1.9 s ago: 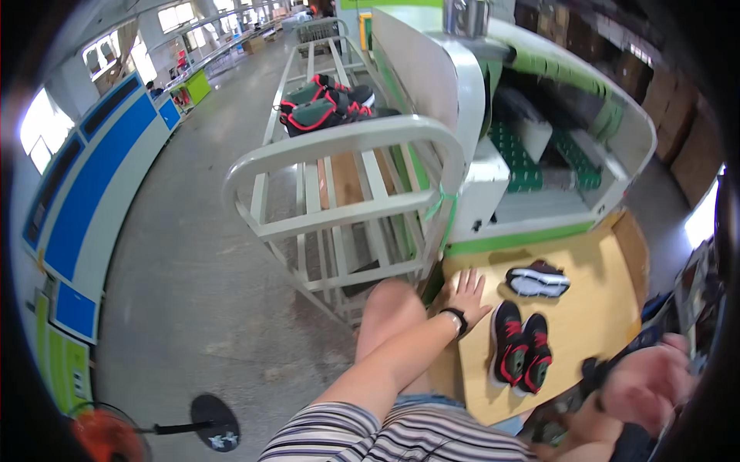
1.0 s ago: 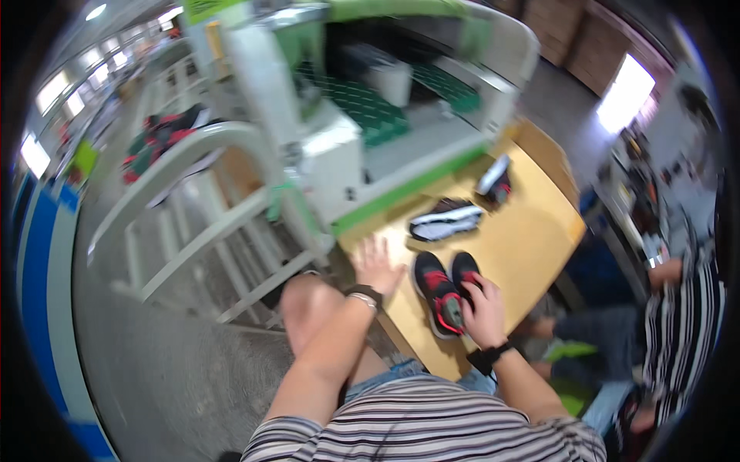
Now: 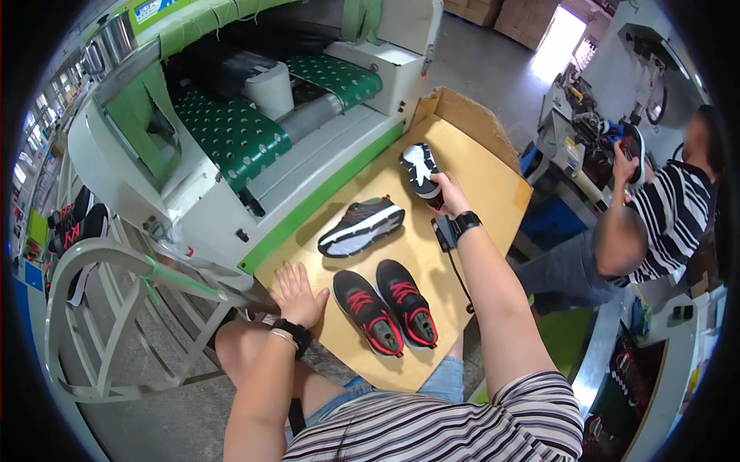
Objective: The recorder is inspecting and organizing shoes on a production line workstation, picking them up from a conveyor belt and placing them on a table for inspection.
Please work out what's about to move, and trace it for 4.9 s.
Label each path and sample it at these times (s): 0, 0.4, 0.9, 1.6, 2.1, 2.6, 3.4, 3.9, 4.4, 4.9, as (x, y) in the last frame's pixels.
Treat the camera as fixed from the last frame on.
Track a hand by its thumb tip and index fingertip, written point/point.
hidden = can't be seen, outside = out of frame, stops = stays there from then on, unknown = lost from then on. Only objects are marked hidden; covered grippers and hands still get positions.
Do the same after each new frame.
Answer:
black sneaker with red laces: (406, 303) (406, 303) (413, 299) (341, 58) stops
black sneaker with red laces: (361, 228) (361, 228) (361, 228) (361, 228) (361, 228) (361, 228) (340, 230) (308, 252) (319, 272) (296, 274)
black sneaker with red laces: (421, 172) (396, 233) (253, 141) (247, 120) stops
black sneaker with red laces: hidden hidden hidden (392, 181) (432, 195) (433, 200) (430, 281) stops
left hand: (328, 292)/(299, 264) (384, 245)/(398, 230) (235, 158)/(276, 143) (325, 304)/(302, 273) unknown
right hand: (430, 177)/(442, 173) (408, 300)/(451, 229) (426, 319)/(442, 288) (344, 99)/(357, 65) (423, 219)/(435, 209) (421, 205)/(443, 176) (432, 306)/(449, 272) stops

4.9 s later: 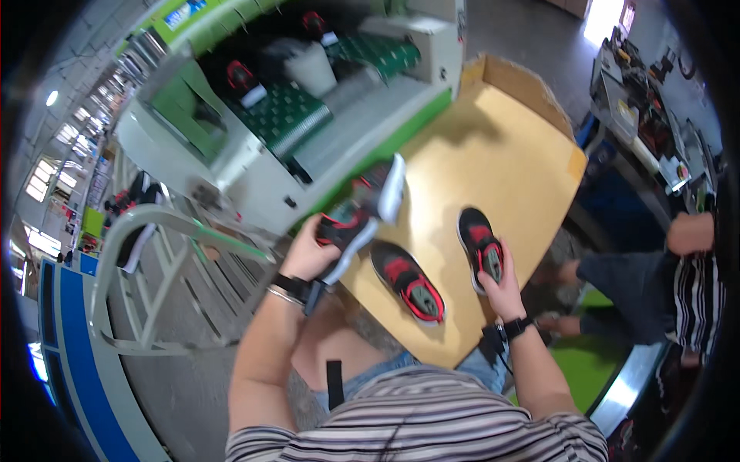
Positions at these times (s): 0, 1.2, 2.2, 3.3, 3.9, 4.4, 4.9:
black sneaker with red laces: (345, 237) (434, 240) (473, 217) (398, 53) (357, 37) stops
black sneaker with red laces: (481, 248) (512, 233) stops
black sneaker with red laces: (382, 188) (382, 188) (424, 211) (271, 88) stops
black sneaker with red laces: hidden hidden hidden (420, 164) (460, 166) (432, 199) (442, 265)
left hand: (337, 249)/(326, 216) (417, 255)/(450, 235) (413, 236)/(408, 186) (363, 256)/(341, 230) (377, 247)/(355, 221) (365, 248)/(345, 220) (359, 249)/(340, 221)
right hand: (482, 275)/(500, 241) (515, 241)/(536, 213) (456, 252)/(492, 223) (434, 65)/(446, 43) (462, 167)/(478, 157) (438, 223)/(454, 186) (448, 299)/(464, 260)

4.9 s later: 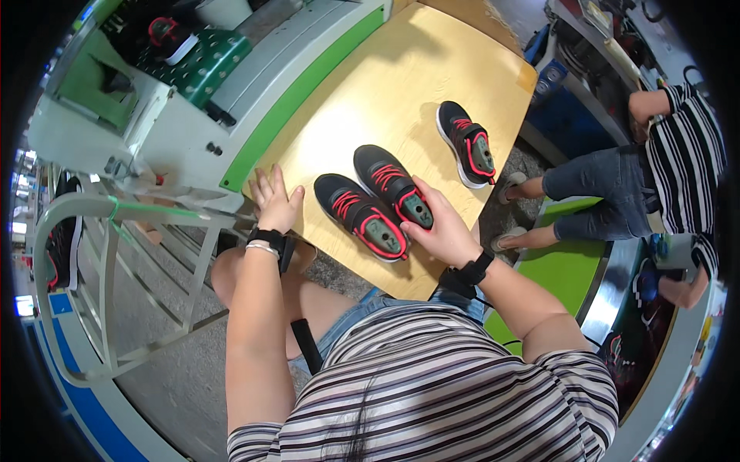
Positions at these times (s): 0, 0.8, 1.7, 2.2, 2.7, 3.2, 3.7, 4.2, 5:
black sneaker with red laces: (465, 143) (456, 179) (438, 169) (425, 163) (370, 136) hidden hidden (73, 279) (73, 279)
left hand: (300, 191)/(273, 166) (294, 192)/(272, 168) (255, 183)/(267, 166) (264, 183)/(264, 166) (310, 188)/(319, 159) unknown
right hand: (406, 224)/(416, 178) (457, 209)/(480, 176) (435, 203)/(457, 166) (437, 202)/(461, 166) (373, 266)/(396, 183) (421, 201)/(415, 188) (441, 190)/(428, 182) (444, 188)/(431, 182) (426, 154)/(425, 142)

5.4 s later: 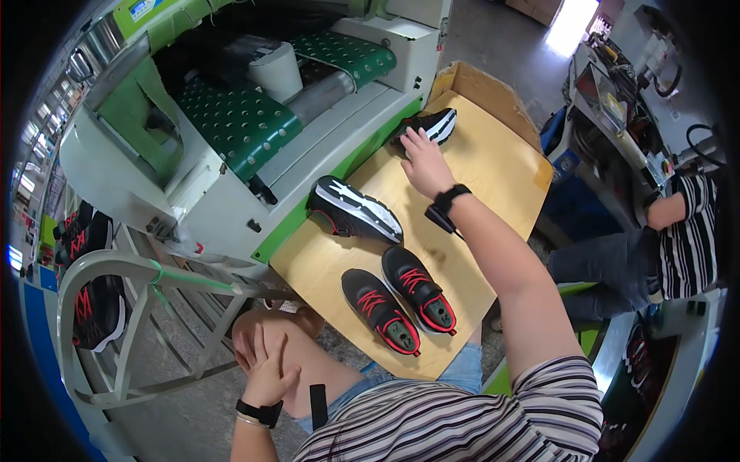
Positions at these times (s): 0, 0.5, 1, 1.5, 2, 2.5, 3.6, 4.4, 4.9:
black sneaker with red laces: (380, 312) (380, 312) (380, 312) (380, 312) (380, 312) (380, 312) (380, 312) (379, 308) (443, 164)
black sneaker with red laces: (419, 289) (419, 289) (419, 289) (419, 289) (419, 285) (420, 85) hidden (299, 34) (299, 34)
black sneaker with red laces: (428, 129) (456, 152) (454, 246) (451, 241) (273, 103) (223, 108) stops
black sneaker with red laces: hidden hidden hidden (461, 173) (461, 173) (461, 173) (443, 285) (305, 173) (252, 128)
left hand: (298, 374)/(283, 338) (296, 373)/(280, 336) (310, 353)/(295, 315) (475, 265)/(446, 225) (273, 92)/(224, 66) (340, 271)/(307, 227) (359, 327)/(348, 295) (248, 167)/(329, 149) (246, 142)/(287, 130)
right hand: (408, 164)/(409, 139) (439, 153)/(473, 144) (454, 277)/(472, 244) (455, 339)/(461, 321) (428, 310)/(439, 280) (453, 101)/(464, 74) (445, 295)/(457, 252) (389, 338)/(395, 298) (477, 174)/(494, 144)

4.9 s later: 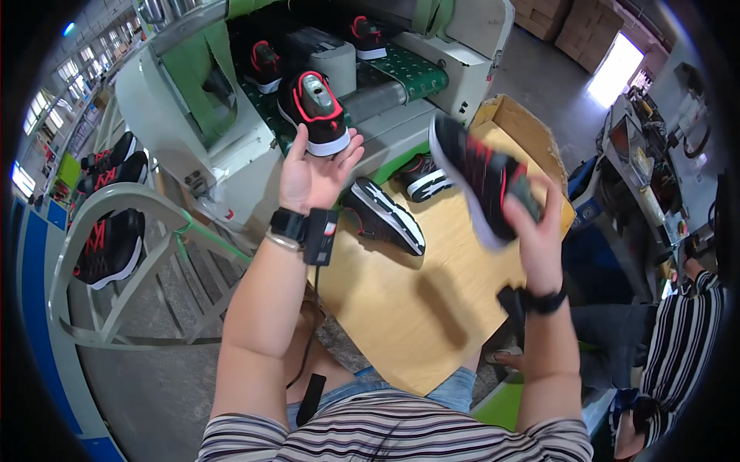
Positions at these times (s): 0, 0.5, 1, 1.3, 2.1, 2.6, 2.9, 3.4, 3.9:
black sneaker with red laces: (486, 182) (397, 57) stops
black sneaker with red laces: (384, 216) (384, 216) (403, 243) (351, 301) (408, 262) (407, 266) (317, 121) (332, 91) (332, 91)
black sneaker with red laces: (313, 111) (310, 95) stops
black sneaker with red laces: (423, 178) (423, 178) (455, 207) (431, 233) (470, 296) (470, 293) (464, 292) (494, 208) (393, 55)
left hand: (298, 124)/(338, 124) (392, 232)/(389, 185) (393, 269)/(390, 225) (339, 280)/(356, 292) (414, 284)/(398, 240) (392, 278)/(377, 229) (328, 103)/(271, 81) (353, 127)/(298, 93) (369, 294)/(342, 246)
right hand: (509, 201)/(529, 176) (474, 73)/(456, 76) (477, 186)/(470, 189) (442, 205)/(436, 202) (457, 322)/(488, 292) (450, 323)/(488, 295) (448, 324)/(485, 294) (501, 249)/(520, 227) (413, 90)/(445, 73)

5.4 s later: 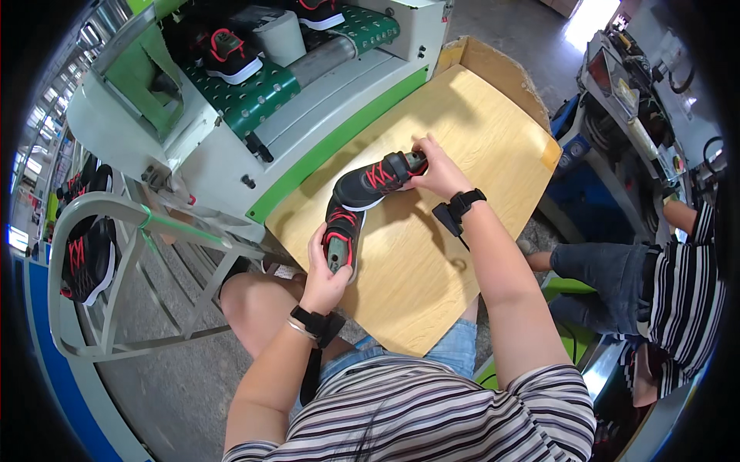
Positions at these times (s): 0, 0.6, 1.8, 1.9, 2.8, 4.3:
black sneaker with red laces: (342, 237) (348, 239) (223, 72) stops
black sneaker with red laces: (379, 179) (397, 236) (406, 166) (394, 87) (322, 10) hidden
black sneaker with red laces: hidden hidden hidden hidden (444, 92) (426, 246)
left hand: (345, 266)/(324, 225) (373, 276)/(328, 238) (333, 218)/(297, 189) (342, 244)/(306, 212) (349, 261)/(309, 211) (342, 258)/(307, 206)
right hand: (408, 185)/(413, 146) (411, 281)/(428, 245) (426, 183)/(440, 161) (414, 106)/(433, 85) (369, 300)/(364, 260) (431, 277)/(448, 248)

